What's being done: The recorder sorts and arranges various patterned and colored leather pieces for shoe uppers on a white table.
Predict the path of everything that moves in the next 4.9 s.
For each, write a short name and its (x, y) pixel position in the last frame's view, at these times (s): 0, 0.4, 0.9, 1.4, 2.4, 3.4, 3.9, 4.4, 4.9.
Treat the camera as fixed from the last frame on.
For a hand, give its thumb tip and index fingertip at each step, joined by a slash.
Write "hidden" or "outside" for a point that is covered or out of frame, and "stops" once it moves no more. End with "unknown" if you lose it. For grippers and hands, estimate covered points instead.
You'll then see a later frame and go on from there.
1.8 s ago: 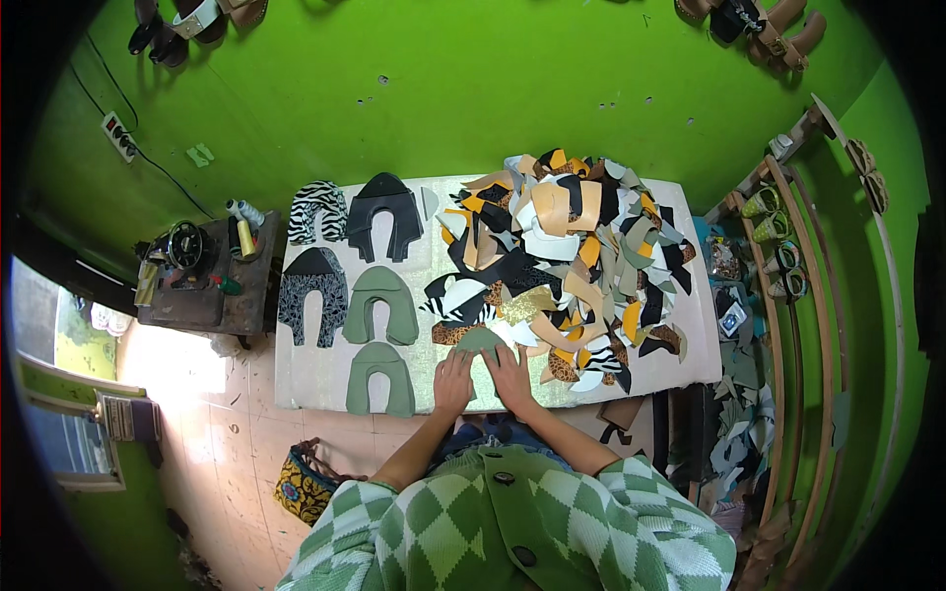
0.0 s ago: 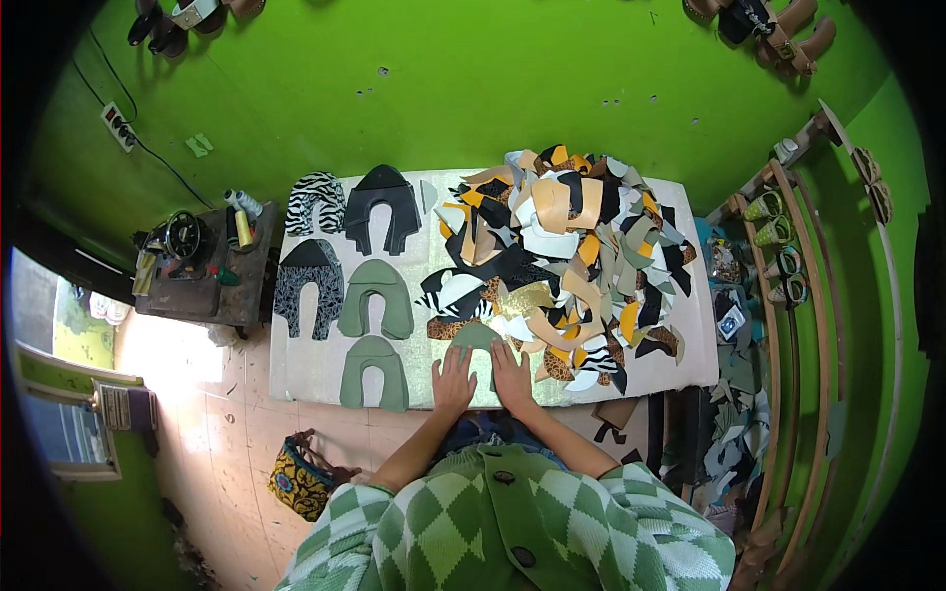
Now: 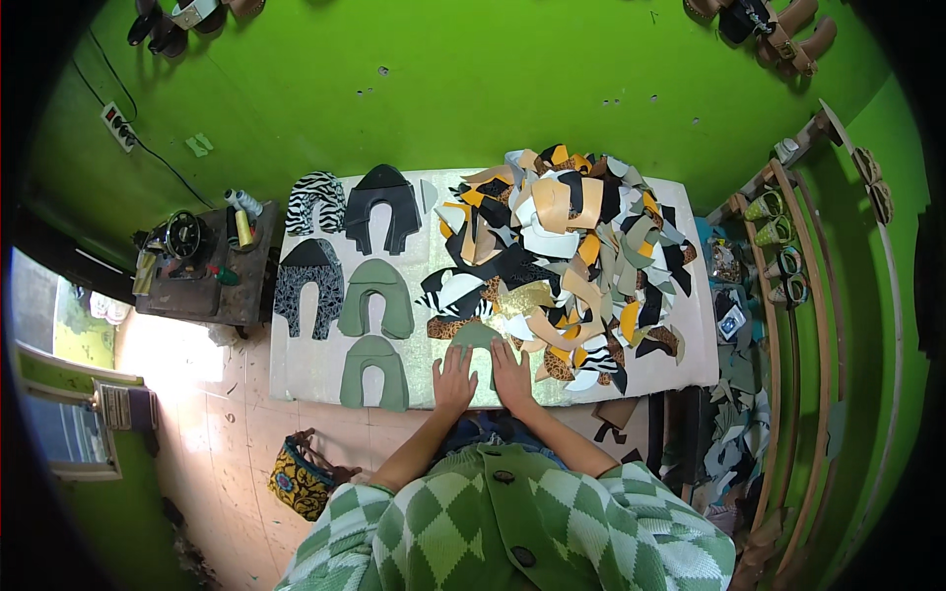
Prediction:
green U-shaped leather upper with toe cap: (475, 340) (479, 338) (477, 337) (475, 337) (454, 342) (374, 355) stops
left hand: (475, 375)/(470, 349) (465, 355)/(458, 342) (461, 348)/(449, 344) (458, 349)/(449, 344) (437, 353)/(431, 352) (362, 365)/(359, 359) (363, 356)/(354, 355) (359, 374)/(349, 377) (361, 385)/(351, 389)
right hand: (499, 368)/(496, 345) (508, 342)/(503, 333) (494, 342)/(506, 333) (495, 341)/(503, 333) (474, 343)/(477, 340) (398, 365)/(406, 359) stops

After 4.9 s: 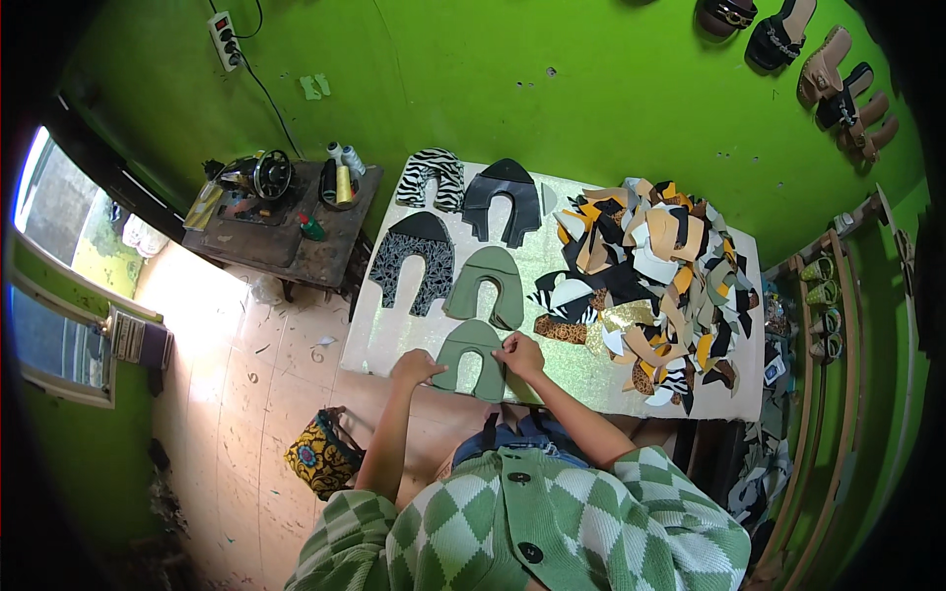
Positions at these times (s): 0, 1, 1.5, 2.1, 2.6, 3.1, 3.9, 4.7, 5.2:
bunch of olive green leather scraps: hidden hidden hidden (700, 310) (700, 310) (689, 297) (675, 317) (657, 339) (643, 321)
left hand: (445, 370)/(431, 372) (474, 376)/(465, 345) (469, 373)/(465, 344) (557, 372)/(565, 355) (656, 361)/(663, 341) (651, 359)/(661, 337) (678, 310)/(671, 305) (660, 314)/(650, 316) (656, 302)/(653, 302)
right hand: (494, 353)/(507, 350) (482, 381)/(482, 348) (488, 374)/(484, 346) (636, 371)/(637, 355) (696, 344)/(701, 329) (686, 316)/(692, 297) (687, 324)/(681, 309) (667, 338)/(658, 330) (670, 298)/(686, 281)

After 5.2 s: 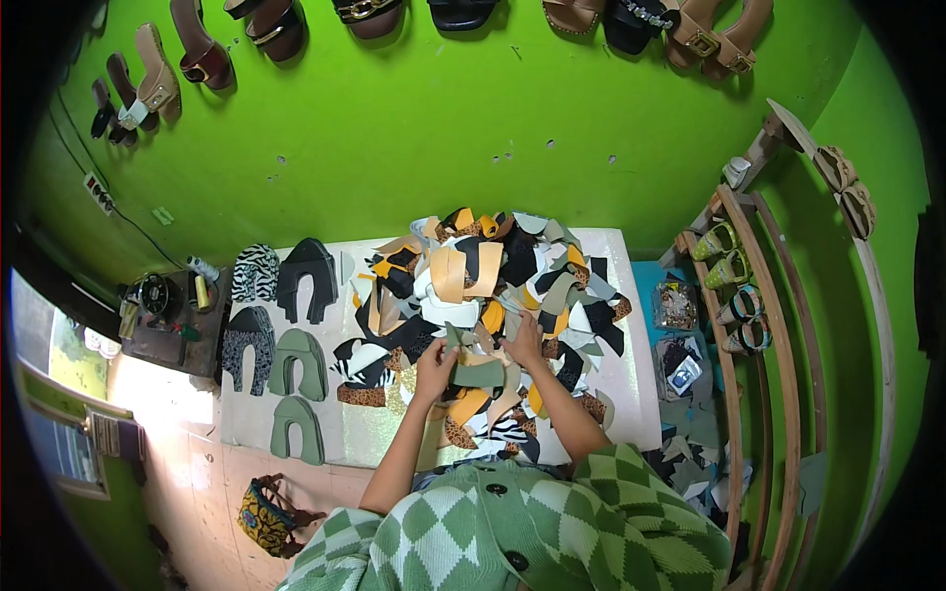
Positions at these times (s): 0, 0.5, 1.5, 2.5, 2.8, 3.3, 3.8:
green U-shaped leather piece: (451, 343) (433, 364) (407, 419) (407, 420) (410, 418) (408, 415) (397, 422)
bunch of olive green leather scraps: (485, 362) (557, 319) (502, 353) (492, 348) stops
left hand: (455, 350)/(455, 349) (418, 354)/(426, 355) (402, 412)/(401, 418) (387, 428)/(384, 406) (385, 436)/(383, 415) (388, 424)/(381, 408) (416, 424)/(415, 411)
right hand: (507, 333)/(521, 310) (560, 315)/(545, 309) (461, 357)/(466, 338) (440, 432)/(446, 414) (464, 431)/(459, 420) (591, 369)/(595, 358) (589, 350)/(592, 348)

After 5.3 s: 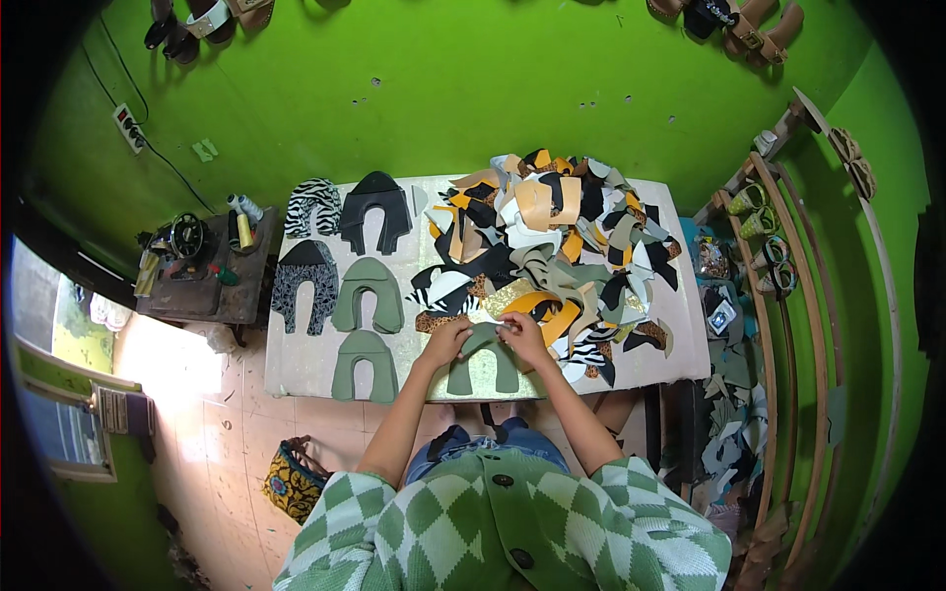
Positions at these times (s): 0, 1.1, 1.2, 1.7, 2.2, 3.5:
left hand: (471, 334)/(472, 329) (462, 342)/(459, 339) (462, 343)/(458, 340) (461, 344)/(455, 341) (461, 345)/(457, 338) (472, 375)/(478, 349)
right hand: (501, 329)/(502, 321) (506, 344)/(512, 344) (505, 345)/(512, 345) (504, 346)/(511, 346) (505, 348)/(510, 343) (494, 368)/(490, 349)

